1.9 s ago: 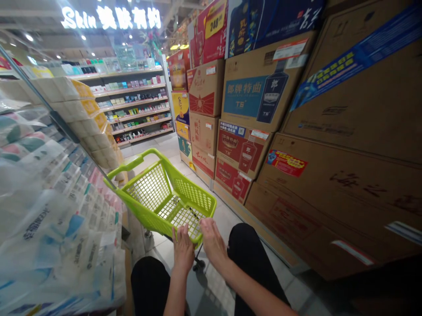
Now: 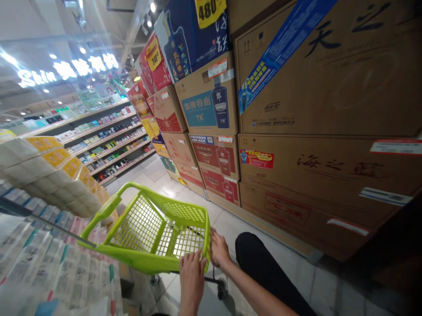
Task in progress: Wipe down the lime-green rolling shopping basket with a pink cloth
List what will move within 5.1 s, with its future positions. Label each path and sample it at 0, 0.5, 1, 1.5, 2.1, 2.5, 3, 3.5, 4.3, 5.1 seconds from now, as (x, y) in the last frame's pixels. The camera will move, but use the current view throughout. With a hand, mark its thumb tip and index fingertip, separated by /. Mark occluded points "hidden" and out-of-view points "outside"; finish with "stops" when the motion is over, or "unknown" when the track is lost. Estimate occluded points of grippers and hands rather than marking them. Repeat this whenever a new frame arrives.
lime-green rolling shopping basket: (156, 232) (154, 232) (152, 240) (151, 247) (160, 246) (165, 246) (166, 242) (162, 244) (153, 247) (161, 241)
pink cloth: (211, 233) (210, 233) (212, 246) (206, 232) (195, 238) (192, 241) (198, 233) (188, 238) (154, 257) (183, 239)
left hand: (200, 258)/(201, 251) (189, 254)/(192, 251) (198, 244)/(199, 241) (182, 250)/(183, 246) (182, 257)/(186, 243) (181, 262)/(185, 244) (170, 272)/(173, 251) (155, 281)/(158, 260) (116, 301)/(120, 283) (170, 255)/(171, 247)

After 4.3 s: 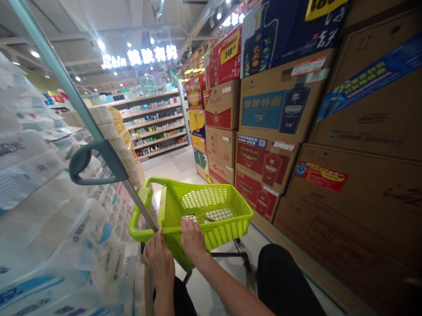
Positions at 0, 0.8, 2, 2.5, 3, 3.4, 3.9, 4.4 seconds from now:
lime-green rolling shopping basket: (193, 215) (196, 215) (195, 218) (197, 215) (197, 217) (199, 216) (203, 213) (203, 213)
pink cloth: (189, 224) (216, 221) (253, 223) (250, 218) (247, 220) (251, 210) (245, 211) (237, 229)
left hand: (161, 240)/(163, 229) (203, 228)/(203, 224) (207, 230)/(212, 227) (211, 228)/(216, 225) (212, 228)/(216, 225) (216, 224)/(218, 224) (222, 224)/(220, 221) (219, 222)/(219, 224)
right hand: (190, 229)/(184, 216) (219, 232)/(209, 215) (251, 224)/(258, 215) (247, 221)/(256, 213) (245, 220)/(253, 212) (244, 218)/(254, 208) (241, 219)/(249, 208) (237, 223)/(242, 214)

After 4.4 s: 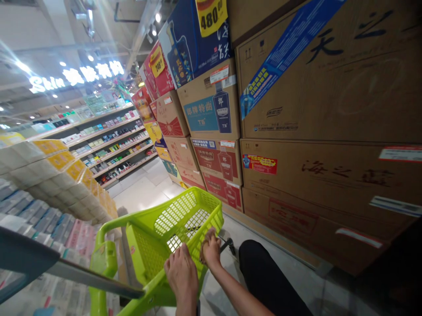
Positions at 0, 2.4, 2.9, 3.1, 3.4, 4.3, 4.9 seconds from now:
lime-green rolling shopping basket: (166, 242) (166, 243) (167, 239) (166, 241) (166, 242) (166, 244) (162, 250)
pink cloth: (208, 241) (180, 261) (196, 250) (193, 257) (182, 268) (158, 273) (160, 295)
left hand: (183, 248)/(187, 247) (162, 263)/(158, 244) (162, 262)/(159, 244) (165, 262)/(163, 246) (163, 265)/(167, 251) (136, 286)/(142, 283) outside/(120, 300)
right hand: (207, 235)/(210, 221) (179, 271)/(176, 253) (196, 263)/(192, 248) (195, 259)/(192, 248) (182, 271)/(180, 256) (162, 277)/(147, 274) (149, 283)/(133, 293)

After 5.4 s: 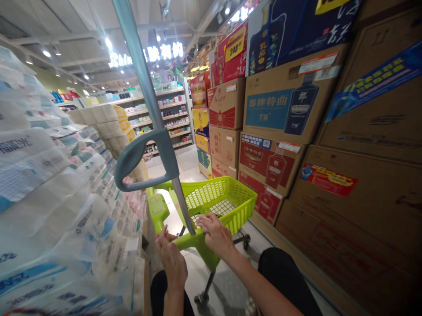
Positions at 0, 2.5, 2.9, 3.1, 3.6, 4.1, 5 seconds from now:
lime-green rolling shopping basket: (204, 214) hidden hidden (207, 199) (208, 199) (206, 196) (198, 195)
pink cloth: (207, 222) (215, 218) (218, 216) (219, 214) (220, 229) (215, 238) (220, 184)
right hand: (207, 231)/(195, 223) (217, 230)/(208, 210) (219, 226)/(210, 209) (219, 224)/(210, 209) (216, 236)/(222, 217) (217, 228)/(216, 206) (217, 187)/(218, 177)

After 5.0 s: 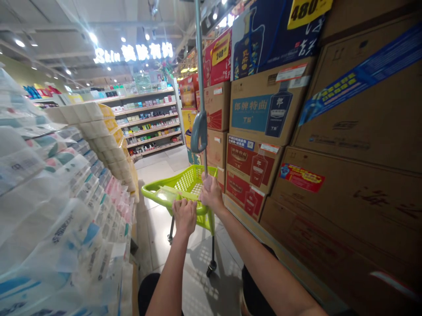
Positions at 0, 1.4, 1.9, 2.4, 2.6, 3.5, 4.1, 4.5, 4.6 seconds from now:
lime-green rolling shopping basket: (186, 195) (184, 200) (178, 206) (176, 208) (176, 209) (179, 205) (182, 205) stops
pink cloth: (207, 183) (222, 195) (217, 196) (214, 191) (223, 196) (219, 195) (222, 194) (228, 200) (231, 197)
left hand: (195, 202)/(195, 208) (201, 211)/(190, 200) (203, 216)/(188, 205) (201, 217)/(187, 205) (201, 217)/(186, 206) (200, 219)/(186, 205) (192, 226)/(181, 208) (198, 223)/(183, 209) (202, 221)/(186, 208)
right hand: (204, 186)/(206, 176) (217, 192)/(216, 193) (215, 197)/(215, 199) (211, 198)/(210, 198) (214, 191)/(213, 197) (215, 192)/(213, 197) (222, 187)/(220, 187) (228, 192)/(228, 190) (233, 189)/(230, 187)

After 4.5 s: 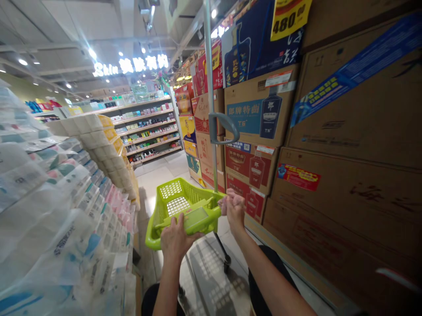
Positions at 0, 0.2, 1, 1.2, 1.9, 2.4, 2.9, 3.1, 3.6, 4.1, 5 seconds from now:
pink cloth: (228, 205) (231, 202) (226, 198) (224, 198) (216, 197) (200, 213) (196, 213) (207, 205) (221, 207) (218, 211) (211, 176)
left hand: (199, 230)/(183, 216) (203, 227)/(186, 215) (203, 229)/(190, 211) (199, 233)/(186, 221) (203, 230)/(188, 226) (192, 235)/(180, 229) (200, 236)/(187, 231) (195, 234)/(183, 234) (192, 231)/(181, 231) (176, 235)/(168, 233) (176, 241)/(168, 240)
right hand: (227, 197)/(228, 195) (232, 194)/(229, 192) (224, 194)/(220, 194) (222, 193)/(218, 194) (212, 197)/(217, 203) (198, 205)/(194, 204) (193, 206)/(199, 210) (199, 204)/(200, 207) (216, 209)/(214, 201) (218, 205)/(215, 198) (208, 180)/(210, 176)

